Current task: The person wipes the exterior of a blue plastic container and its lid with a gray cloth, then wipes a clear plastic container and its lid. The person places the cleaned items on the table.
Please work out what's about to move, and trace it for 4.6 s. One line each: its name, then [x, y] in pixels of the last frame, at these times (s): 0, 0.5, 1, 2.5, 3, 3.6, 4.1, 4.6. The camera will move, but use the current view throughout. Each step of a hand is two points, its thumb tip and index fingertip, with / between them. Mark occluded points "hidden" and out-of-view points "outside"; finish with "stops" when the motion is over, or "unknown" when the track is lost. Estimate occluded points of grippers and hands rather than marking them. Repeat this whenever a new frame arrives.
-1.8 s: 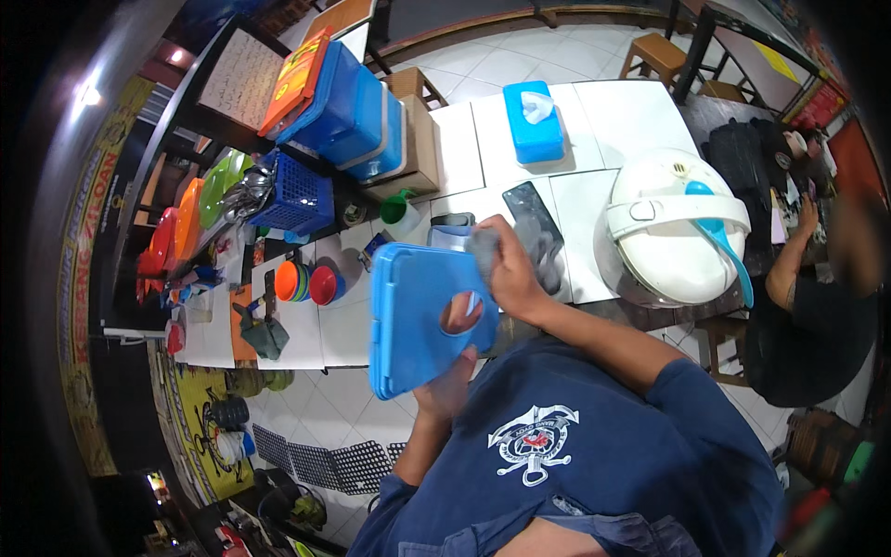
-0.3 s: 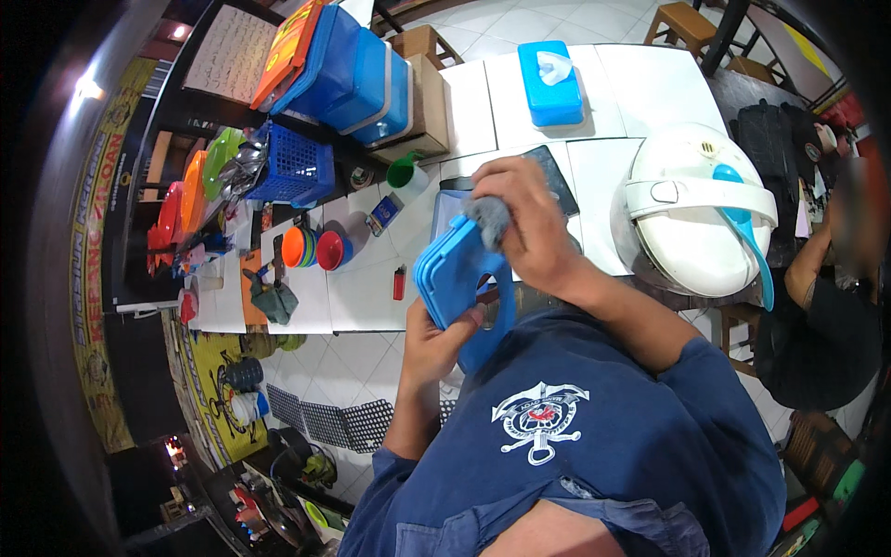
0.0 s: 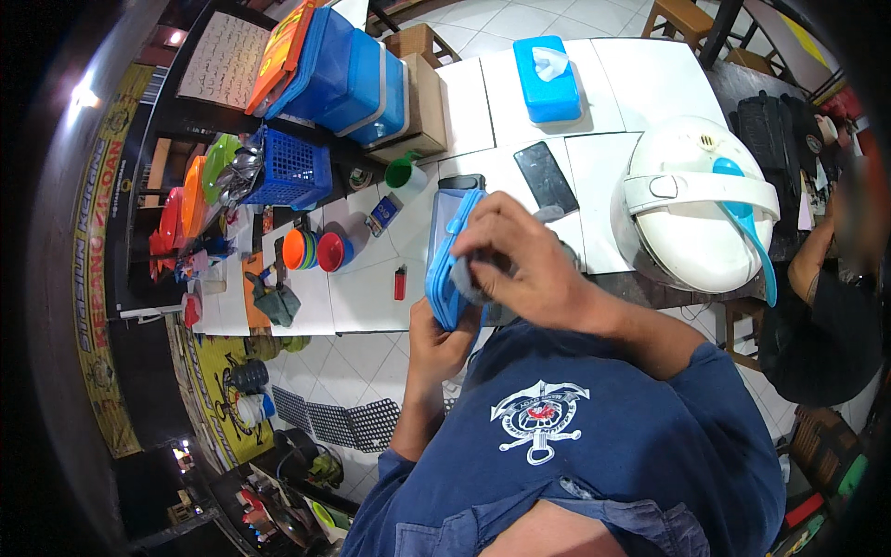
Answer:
blue plastic lid with oval slot: [448, 265] [444, 320] [444, 319] [462, 267] [484, 271] [475, 276] [458, 287] [450, 287]
gray cloth: [471, 276] [485, 301] [494, 293] [516, 232] [539, 242] [536, 240] [519, 239] [559, 317]
left hand: [470, 310]/[475, 281] [438, 350]/[452, 328] [434, 350]/[448, 318] [396, 275]/[379, 224] unknown
right hand: [478, 263]/[466, 242] [480, 284]/[474, 264] [496, 279]/[493, 259] [503, 219]/[484, 201] [524, 209]/[506, 198] [527, 213]/[509, 203] [505, 206]/[498, 196] [543, 323]/[540, 311]

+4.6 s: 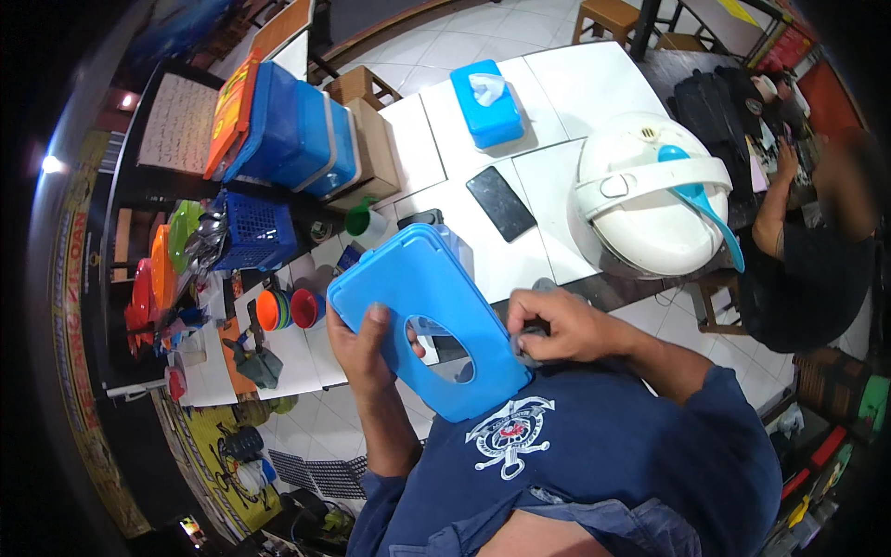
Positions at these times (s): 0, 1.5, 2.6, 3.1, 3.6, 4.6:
gray cloth: [536, 331] [541, 308] [495, 255] [494, 286] [502, 287] [503, 271]
left hand: [379, 300]/[362, 275] [382, 317]/[370, 285] [419, 341]/[389, 281] [421, 355]/[410, 301] [410, 347]/[384, 291] [428, 331]/[410, 283]
right hand: [522, 340]/[516, 329] [524, 316]/[518, 309] [491, 255]/[477, 237] [496, 281]/[493, 267] [485, 272]/[467, 257] [494, 257]/[479, 246]

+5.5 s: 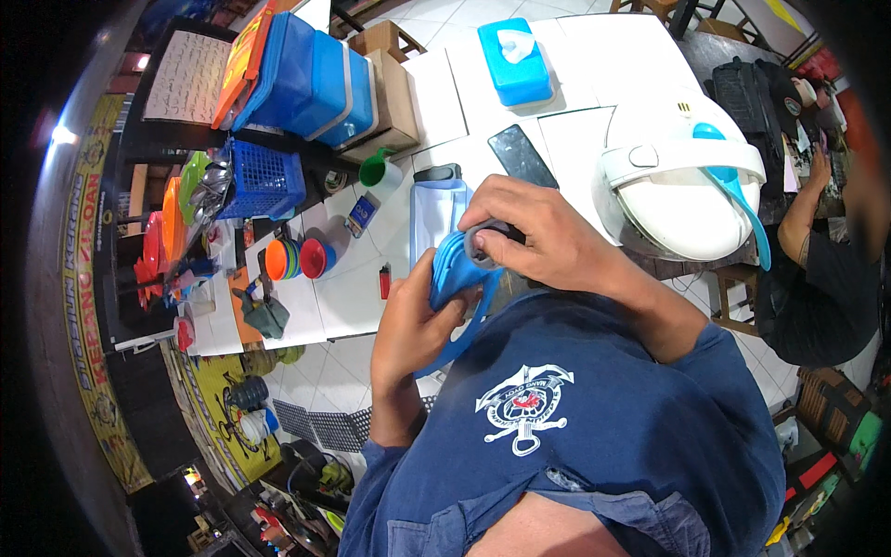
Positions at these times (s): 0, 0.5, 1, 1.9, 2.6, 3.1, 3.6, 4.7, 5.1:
blue plastic lid with oval slot: [457, 290] [460, 296] [460, 338] [389, 318] [395, 308] [396, 279] [386, 256] [396, 230] [397, 227]
gray cloth: [487, 244] [488, 253] [502, 284] [372, 261] [345, 289] [368, 266] [348, 230] [380, 258] [385, 260]
left hand: [463, 298]/[458, 256] [470, 302]/[471, 263] [478, 333]/[496, 298] [388, 303]/[381, 267] [392, 287]/[387, 267] [411, 313]/[406, 255] [405, 292]/[396, 240] [417, 295]/[390, 231] [418, 289]/[393, 227]
right hand: [486, 236]/[473, 224] [487, 243]/[475, 230] [501, 288]/[477, 273] [375, 257]/[337, 236] [330, 275]/[327, 254] [365, 272]/[338, 228] [338, 226]/[331, 183] [375, 247]/[376, 237] [377, 249]/[381, 240]

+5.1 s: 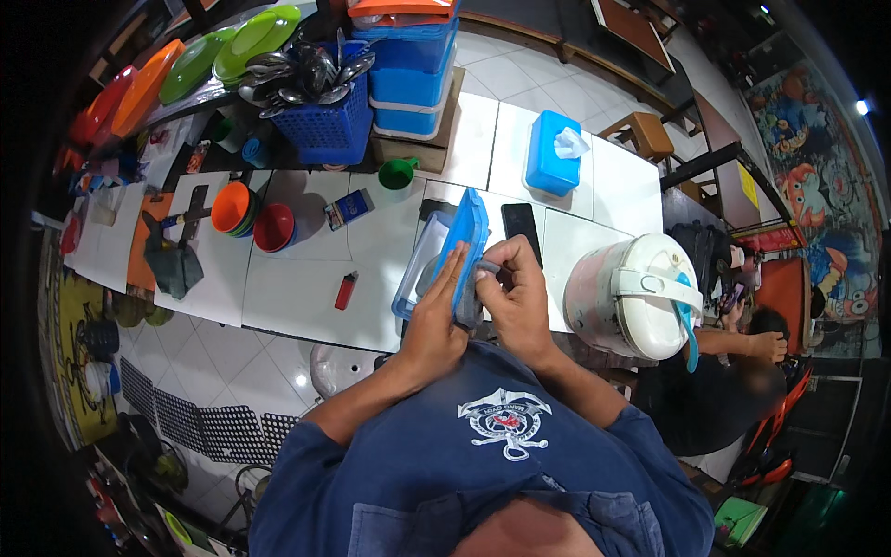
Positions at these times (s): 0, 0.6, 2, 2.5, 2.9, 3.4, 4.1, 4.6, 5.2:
blue plastic lid with oval slot: [464, 253] [467, 250] [447, 270] [452, 251] [409, 222] [423, 212] [445, 211] [422, 222] [415, 220]
gray cloth: [480, 285] [482, 273] [496, 264] [502, 284] [466, 321] [459, 296] [499, 281] [487, 275] [465, 300]
left hand: [453, 319]/[464, 251] [453, 311]/[466, 250] [446, 316]/[457, 253] [436, 304]/[456, 227] [394, 275]/[399, 191] [393, 214]/[405, 175] [380, 206]/[445, 190] [385, 201]/[426, 184] [385, 203]/[411, 187]
right hand: [477, 272]/[485, 265] [478, 253]/[490, 248] [494, 200]/[500, 184] [497, 221]/[509, 204] [454, 299]/[456, 286] [453, 290]/[460, 279] [425, 287]/[422, 278] [444, 269]/[442, 255] [451, 304]/[457, 293]

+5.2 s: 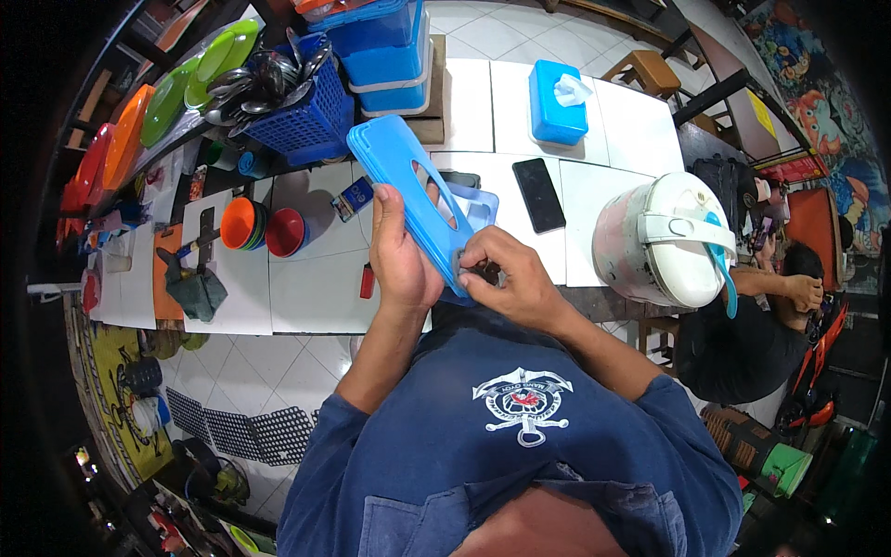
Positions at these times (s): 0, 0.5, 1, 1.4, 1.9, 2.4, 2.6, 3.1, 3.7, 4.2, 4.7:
blue plastic lid with oval slot: [414, 199] [424, 207] [444, 205] [437, 205] [494, 192] [558, 244] [531, 230] [472, 214] [534, 205] [525, 246] [465, 250]
gray cloth: [482, 273] [475, 254] [490, 245] [490, 252] [515, 266] [559, 305] [578, 273] [607, 253] [598, 318] [571, 333] [592, 293]
left hand: [377, 189]/[404, 165] [408, 209]/[427, 177] [440, 224]/[465, 197] [418, 221]/[454, 195] [473, 185]/[485, 161] [554, 223]/[555, 197] [505, 203]/[527, 186] [431, 206]/[450, 176] [475, 214]/[509, 197] [511, 283]/[486, 228] [462, 317]/[452, 231]
right hand: [468, 279]/[472, 267] [458, 258]/[467, 246] [472, 244]/[477, 233] [476, 216]/[468, 213] [510, 266]/[511, 242] [561, 288]/[562, 271] [573, 272]/[579, 260] [666, 220]/[626, 214] [527, 293]/[520, 266] [564, 262]/[571, 241] [569, 283]/[577, 267]

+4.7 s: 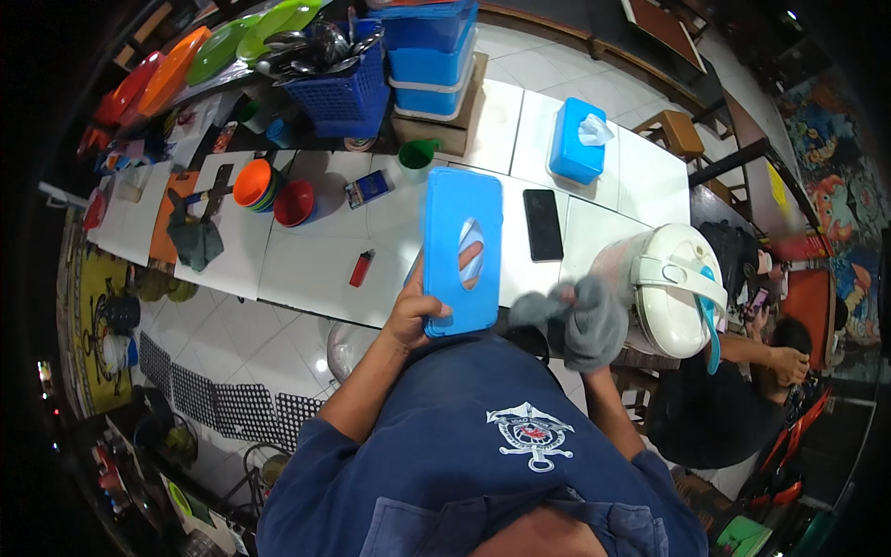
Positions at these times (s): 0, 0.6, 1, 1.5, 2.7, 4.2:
blue plastic lid with oval slot: [462, 252] [461, 273] [501, 291] [546, 280] [503, 280] [511, 288]
gray cloth: [578, 323] [431, 304] [472, 290] [578, 303] [544, 268] [548, 266]
clear bluish plastic container: [461, 239] [461, 239] [461, 239] [461, 239] [421, 247] [424, 255]
left hand: [445, 315]/[455, 232] [467, 356]/[474, 317] [474, 340]/[499, 309] [523, 310]/[534, 295] [422, 248]/[422, 240] [434, 268]/[424, 269]
right hand: [556, 308]/[567, 294] [437, 328]/[431, 276] [485, 323]/[490, 286] [563, 303]/[562, 287] [519, 294]/[528, 279] [535, 305]/[549, 285]

